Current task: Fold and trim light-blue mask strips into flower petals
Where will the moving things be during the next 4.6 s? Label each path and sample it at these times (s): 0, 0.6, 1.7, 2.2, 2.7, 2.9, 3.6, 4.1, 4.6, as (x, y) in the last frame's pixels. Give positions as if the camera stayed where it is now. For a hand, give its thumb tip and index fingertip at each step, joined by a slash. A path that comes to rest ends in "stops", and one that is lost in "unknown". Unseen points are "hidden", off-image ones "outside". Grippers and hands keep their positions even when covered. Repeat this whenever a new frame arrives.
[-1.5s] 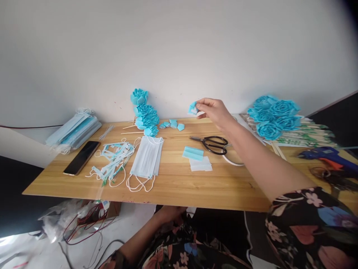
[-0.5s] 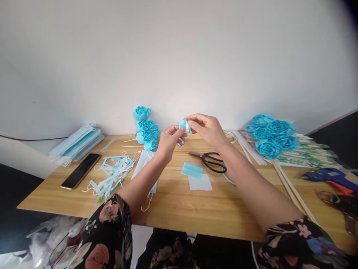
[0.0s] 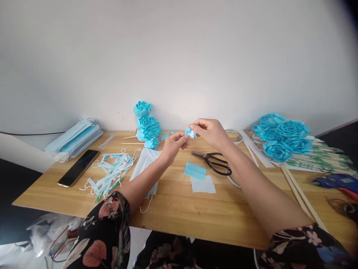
folded light-blue petal: (190, 133) (185, 128) (185, 133) (185, 130) (182, 135) (186, 134) (180, 141) stops
light-blue mask strip with white back: (195, 171) (195, 171) (195, 171) (195, 171) (195, 171) (195, 171) (195, 171) (177, 159) (174, 152)
left hand: (190, 135)/(188, 141) (184, 130)/(183, 137) (181, 128)/(181, 138) (184, 130)/(180, 135) (177, 136)/(174, 143) (172, 142)/(169, 148) (171, 147)/(171, 153) (173, 147)/(178, 150) (175, 150)/(174, 149)
right hand: (191, 125)/(192, 132) (189, 132)/(190, 134) (187, 131)/(188, 133) (189, 129)/(190, 132) (187, 133)/(187, 137) (192, 136)/(190, 136) (189, 163)/(187, 163) (178, 150)/(180, 150) (175, 149)/(174, 149)

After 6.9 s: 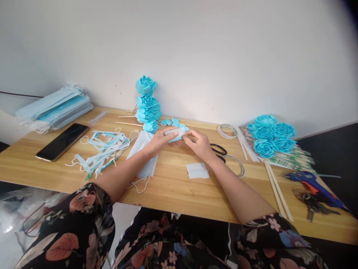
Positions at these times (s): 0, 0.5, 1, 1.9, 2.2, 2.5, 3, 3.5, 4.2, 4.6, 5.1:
light-blue mask strip with white back: (176, 134) (176, 135) (178, 134) (195, 121) (185, 128) (187, 127) (185, 131) (179, 124) (182, 127) (181, 126) (180, 130)
left hand: (180, 133)/(181, 130) (179, 137)/(180, 129) (175, 134)/(176, 125) (179, 133)/(181, 131) (185, 128)/(180, 136) (187, 127)/(180, 135) (184, 130)/(182, 135) (180, 126)/(178, 126) (180, 127)/(179, 133) (178, 126)/(179, 131) (182, 130)/(181, 135)
right hand: (184, 138)/(184, 140) (181, 138)/(182, 124) (181, 141)/(177, 130) (194, 127)/(198, 132) (185, 133)/(188, 138) (194, 126)/(192, 136) (190, 131)/(191, 132) (188, 135)/(185, 128) (189, 132)/(188, 133) (187, 136)/(185, 130) (187, 134)/(186, 135)

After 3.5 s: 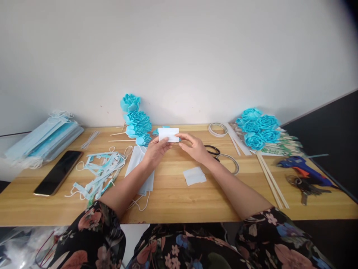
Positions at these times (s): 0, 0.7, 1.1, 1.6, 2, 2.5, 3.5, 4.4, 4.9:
light-blue mask strip with white back: (169, 134) (172, 137) (171, 136) (171, 140) (171, 141) (174, 142) stops
left hand: (169, 138)/(169, 136) (170, 139)/(170, 143) (168, 138)/(170, 141) (172, 140)/(173, 144) (173, 141)/(174, 145) (175, 144)/(173, 149) (175, 143)/(173, 149) (174, 142)/(170, 149) (171, 138)/(169, 146)

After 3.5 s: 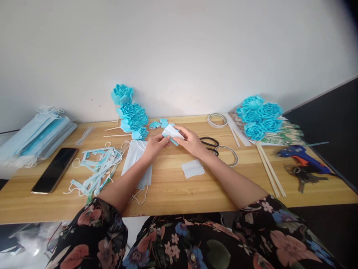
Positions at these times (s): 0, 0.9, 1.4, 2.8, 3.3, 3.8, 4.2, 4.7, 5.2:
light-blue mask strip with white back: (172, 134) (171, 134) (172, 135) (168, 132) (166, 134) (165, 134) (169, 136) (168, 134) (166, 134)
left hand: (172, 136)/(170, 143) (171, 135)/(167, 143) (168, 132)/(166, 140) (168, 133)/(167, 137) (170, 135)/(171, 137) (167, 133)/(169, 136) (172, 136)/(171, 139) stops
right hand: (174, 138)/(171, 128) (174, 138)/(171, 127) (173, 142)/(170, 126) (177, 138)/(166, 138) (173, 140)/(167, 143) (173, 138)/(172, 134) (176, 137)/(172, 128) (177, 141)/(166, 138) (172, 139)/(173, 140)

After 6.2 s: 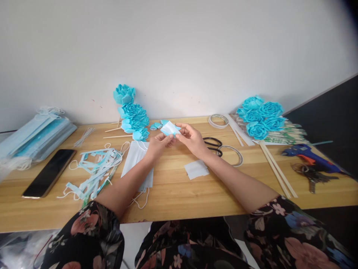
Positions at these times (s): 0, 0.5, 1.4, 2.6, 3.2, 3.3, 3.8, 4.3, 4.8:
light-blue mask strip with white back: (170, 130) (175, 133) (177, 133) (175, 141) (175, 139) (174, 139) (174, 138) (176, 134) (176, 134)
left hand: (175, 135)/(174, 139) (174, 134)/(172, 140) (174, 134)/(172, 140) (175, 135)/(171, 145) (174, 133)/(168, 145) (174, 133)/(168, 145) (173, 133)/(169, 143) (177, 136)/(174, 142) (173, 134)/(173, 142)
right hand: (176, 136)/(175, 127) (176, 136)/(175, 135) (174, 138)/(174, 137) (181, 139)/(176, 138) (181, 130)/(174, 132) (179, 131)/(174, 132) (176, 137)/(173, 132) (179, 134)/(177, 125) (180, 131)/(180, 124)

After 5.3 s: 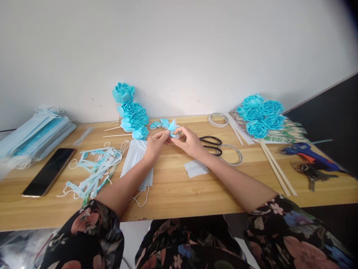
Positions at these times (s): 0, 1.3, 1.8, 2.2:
right hand: (172, 139)/(175, 136) (176, 134)/(175, 123) (175, 134)/(180, 137) (175, 135)/(175, 136)

